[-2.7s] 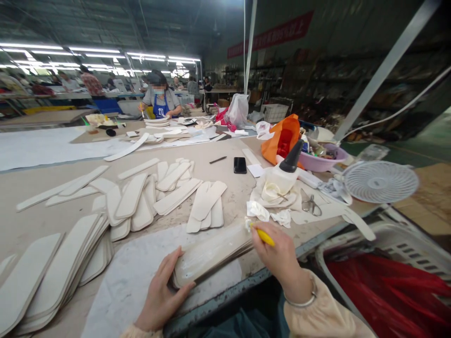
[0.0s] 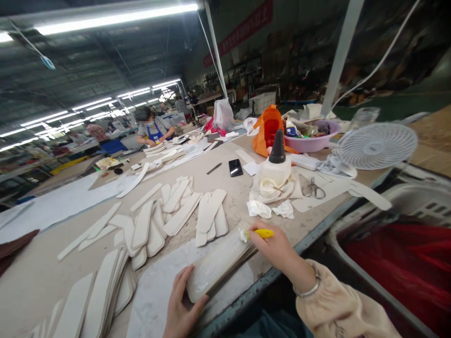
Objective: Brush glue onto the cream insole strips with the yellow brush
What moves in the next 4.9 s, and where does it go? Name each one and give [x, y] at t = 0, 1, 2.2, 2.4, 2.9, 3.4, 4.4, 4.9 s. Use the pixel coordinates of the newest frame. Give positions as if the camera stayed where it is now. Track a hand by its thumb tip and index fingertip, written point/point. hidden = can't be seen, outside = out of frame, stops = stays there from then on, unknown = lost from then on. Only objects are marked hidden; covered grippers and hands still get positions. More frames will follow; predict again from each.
yellow glue brush: [258, 233] [270, 217] [264, 227] [259, 230] [254, 229] [253, 228] [255, 235] [260, 225]
narrow cream insole strip: [211, 210] [212, 208] [230, 266] [224, 267] [221, 259] stops
left hand: [202, 293]/[192, 268] [211, 224]/[206, 220] [207, 295]/[205, 306] [200, 299]/[199, 309] [192, 277]/[190, 292] [193, 275]/[190, 292] [195, 275]/[191, 273] [202, 272]/[200, 258]
right hand: [254, 231]/[253, 238] [264, 217]/[258, 210] [249, 229]/[259, 226] [245, 232]/[255, 230] [245, 231]/[249, 231] [247, 232]/[248, 230] [247, 238]/[248, 232] [242, 231]/[255, 226]

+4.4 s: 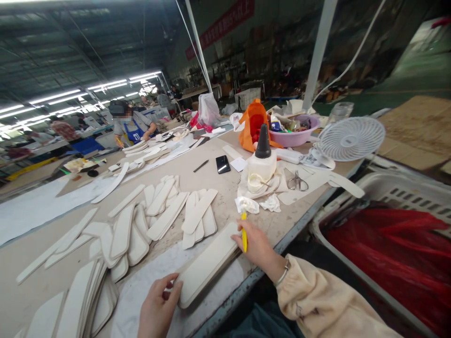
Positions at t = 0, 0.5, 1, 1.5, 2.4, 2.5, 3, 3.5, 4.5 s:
yellow glue brush: [244, 232] [248, 223] [251, 219] [250, 220] [249, 223] [247, 222] [249, 224] [250, 222] [229, 224]
wide cream insole strip: hidden [210, 260] [232, 287] [238, 286] [241, 287] [241, 287] [242, 287] [244, 285] [226, 281]
narrow cream insole strip: [209, 262] [209, 261] [237, 291] [243, 289] [245, 291] [245, 290] [245, 291] [240, 295] [219, 286]
left hand: [182, 281]/[179, 278] [189, 277]/[187, 262] [232, 295]/[232, 306] [230, 301]/[242, 295] [257, 328]/[264, 330] [257, 328]/[264, 329] [257, 332]/[263, 333] [234, 325]/[251, 319] [211, 322]/[221, 296]
right hand: [236, 236]/[237, 230] [229, 230]/[242, 224] [233, 225]/[245, 221] [236, 226]/[244, 222] [235, 227]/[244, 224] [232, 231]/[242, 224] [234, 231]/[244, 227] [235, 226]/[245, 224] [221, 237]/[225, 227]

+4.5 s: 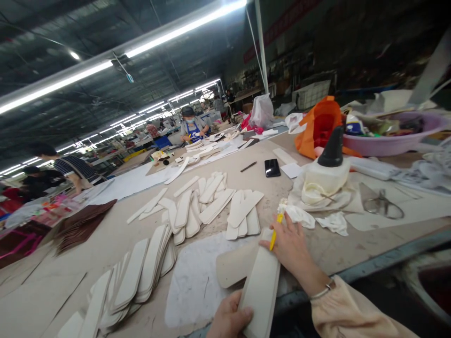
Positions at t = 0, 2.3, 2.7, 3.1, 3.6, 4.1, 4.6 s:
yellow glue brush: [276, 229] [338, 185] [348, 189] [282, 244] [248, 264] [301, 235] [249, 268]
right hand: [266, 239]/[271, 230] [328, 181]/[326, 193] [343, 184]/[339, 191] [284, 235]/[280, 241] [246, 260]/[245, 266] [292, 230]/[294, 235] [244, 261]/[245, 271]

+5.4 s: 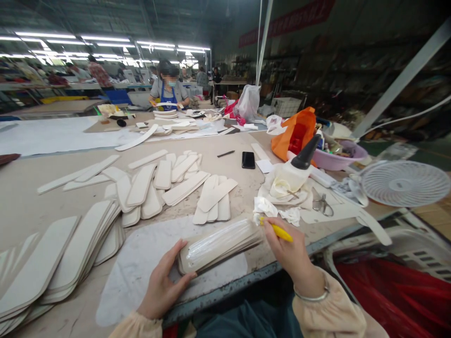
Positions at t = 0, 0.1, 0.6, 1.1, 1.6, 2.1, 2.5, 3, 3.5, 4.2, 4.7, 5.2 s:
yellow glue brush: [273, 228] [260, 233] [246, 243] [207, 277] [211, 272] [238, 251] [278, 226] [249, 251] [248, 250] [291, 217] [296, 213] [268, 218]
narrow cream insole strip: [218, 194] [218, 194] [218, 194] [218, 194] [218, 194] [218, 194] [218, 194] [218, 194] [218, 194] [219, 193] [229, 193] [225, 232]
left hand: [191, 271]/[181, 242] [192, 271]/[182, 241] [191, 271]/[178, 241] [191, 272]/[173, 238] [192, 271]/[173, 237] [190, 271]/[174, 238] [189, 270]/[175, 238] [188, 270]/[178, 240] [188, 273]/[180, 242] [207, 203]/[202, 196] [216, 197]/[211, 201] [194, 236]/[190, 233]
right hand: [266, 225]/[263, 224] [257, 232]/[253, 229] [238, 248]/[232, 242] [202, 280]/[193, 275] [206, 275]/[199, 271] [234, 246]/[232, 255] [272, 221]/[268, 225] [246, 248]/[241, 243] [244, 250]/[238, 247] [288, 213]/[280, 212] [287, 210]/[283, 204] [256, 218]/[263, 215]

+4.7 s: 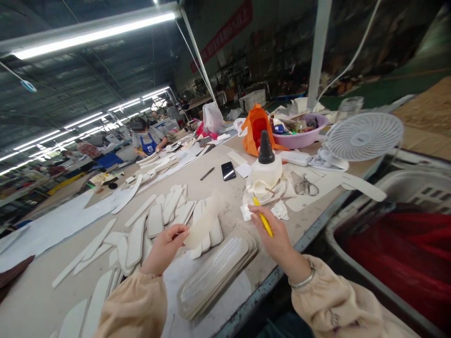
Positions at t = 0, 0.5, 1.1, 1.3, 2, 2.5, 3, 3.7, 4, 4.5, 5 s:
yellow glue brush: [263, 217] [246, 230] [239, 238] [239, 238] [234, 250] [229, 262] [237, 252] [241, 243] [239, 246] [247, 235] [246, 232]
wide cream insole strip: [216, 271] hidden hidden hidden hidden [208, 285] [218, 277] [180, 278] [176, 278] [188, 269] [208, 280]
narrow cream insole strip: [203, 222] [212, 261] [210, 268] [210, 270] [202, 282] [208, 285] [217, 276] [180, 278] [176, 278] [187, 268] [207, 280]
left hand: [190, 232]/[191, 236] [184, 278]/[183, 275] [182, 284]/[182, 286] [177, 291]/[181, 294] [179, 295]/[174, 299] [183, 276]/[178, 273] [195, 267]/[194, 258] [128, 288]/[124, 280] [126, 289]/[122, 281] [147, 284]/[139, 280] [180, 311]/[182, 305]
right hand: [253, 218]/[250, 212] [235, 235]/[242, 228] [235, 245]/[233, 240] [236, 245]/[234, 240] unknown

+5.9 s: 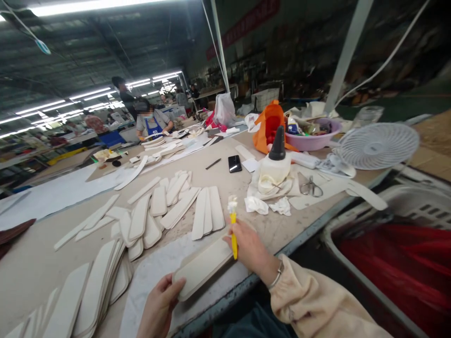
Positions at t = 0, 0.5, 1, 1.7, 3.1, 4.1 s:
yellow glue brush: [234, 231] [221, 252] [242, 228] [237, 248] [240, 239] [242, 238]
wide cream insole strip: [207, 263] [211, 261] [206, 258] [208, 265] [192, 254] [128, 232]
narrow cream insole strip: [207, 262] [211, 260] [206, 257] [208, 264] [192, 253] [127, 231]
left hand: [186, 278]/[183, 280] [190, 276]/[187, 276] [175, 272]/[176, 269] [183, 242]/[179, 236] [177, 246]/[171, 239] [121, 217]/[122, 215]
right hand: [225, 242]/[225, 238] [213, 278]/[216, 259] [233, 240]/[236, 235] [223, 256]/[235, 254] [226, 244]/[237, 242] [231, 241]/[237, 238]

